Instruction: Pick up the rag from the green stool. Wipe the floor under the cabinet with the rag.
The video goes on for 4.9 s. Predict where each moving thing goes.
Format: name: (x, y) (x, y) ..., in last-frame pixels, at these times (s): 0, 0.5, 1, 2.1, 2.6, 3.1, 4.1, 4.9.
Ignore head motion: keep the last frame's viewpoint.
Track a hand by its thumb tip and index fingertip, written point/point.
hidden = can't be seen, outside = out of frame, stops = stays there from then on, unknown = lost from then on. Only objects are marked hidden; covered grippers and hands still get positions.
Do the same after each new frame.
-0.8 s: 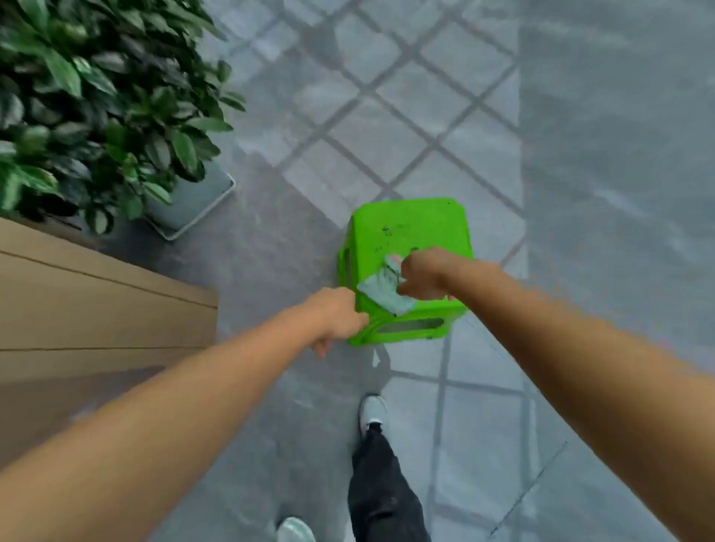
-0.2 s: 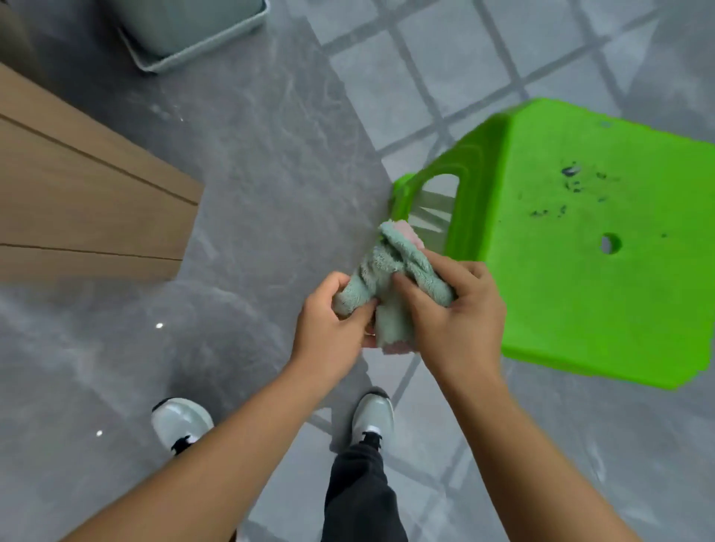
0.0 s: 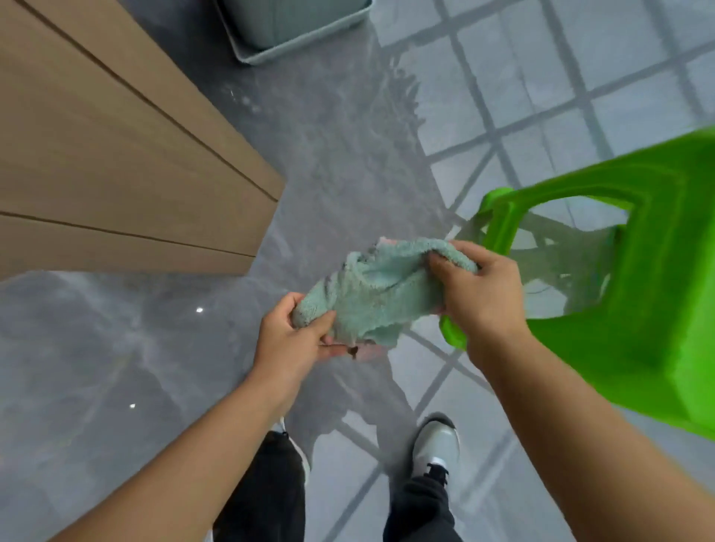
green and pink rag: (378, 293) (280, 247) (286, 223) (275, 233) (255, 286) (183, 279) (157, 274) (277, 269)
left hand: (333, 316)/(327, 312) (276, 300)/(236, 291) (276, 300)/(241, 292) (276, 301)/(235, 295) (274, 301)/(236, 294) (227, 333)/(201, 325) stops
right hand: (427, 257)/(420, 257) (266, 263)/(284, 224) (264, 265)/(285, 206) (246, 280)/(275, 224) (264, 265)/(250, 257) (183, 295)/(169, 267) (156, 290)/(139, 274) (286, 278)/(266, 272)

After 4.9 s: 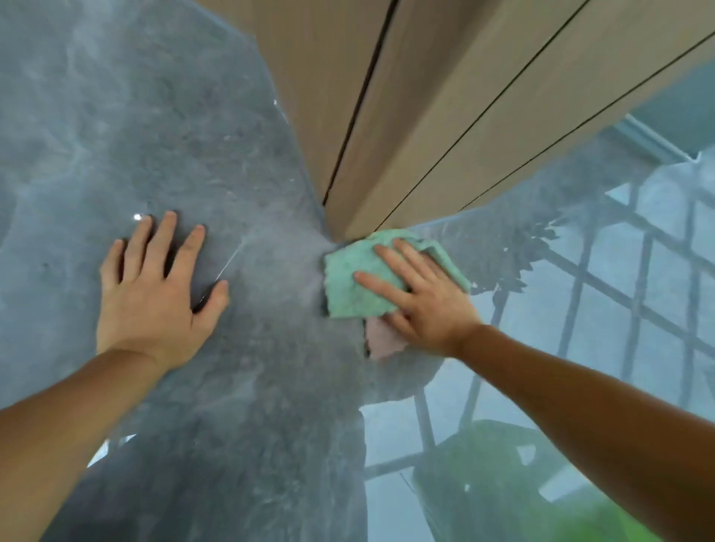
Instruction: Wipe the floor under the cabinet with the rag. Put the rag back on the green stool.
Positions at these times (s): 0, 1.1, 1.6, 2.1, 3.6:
green and pink rag: (385, 282) (451, 284) (315, 336) (495, 378) hidden
left hand: (218, 285)/(193, 232) (219, 282)/(193, 234) (312, 329)/(276, 301) (496, 344)/(464, 291) unknown
right hand: (384, 304)/(366, 269) (393, 277)/(424, 244) (364, 316)/(381, 265) (532, 402)/(509, 372) unknown

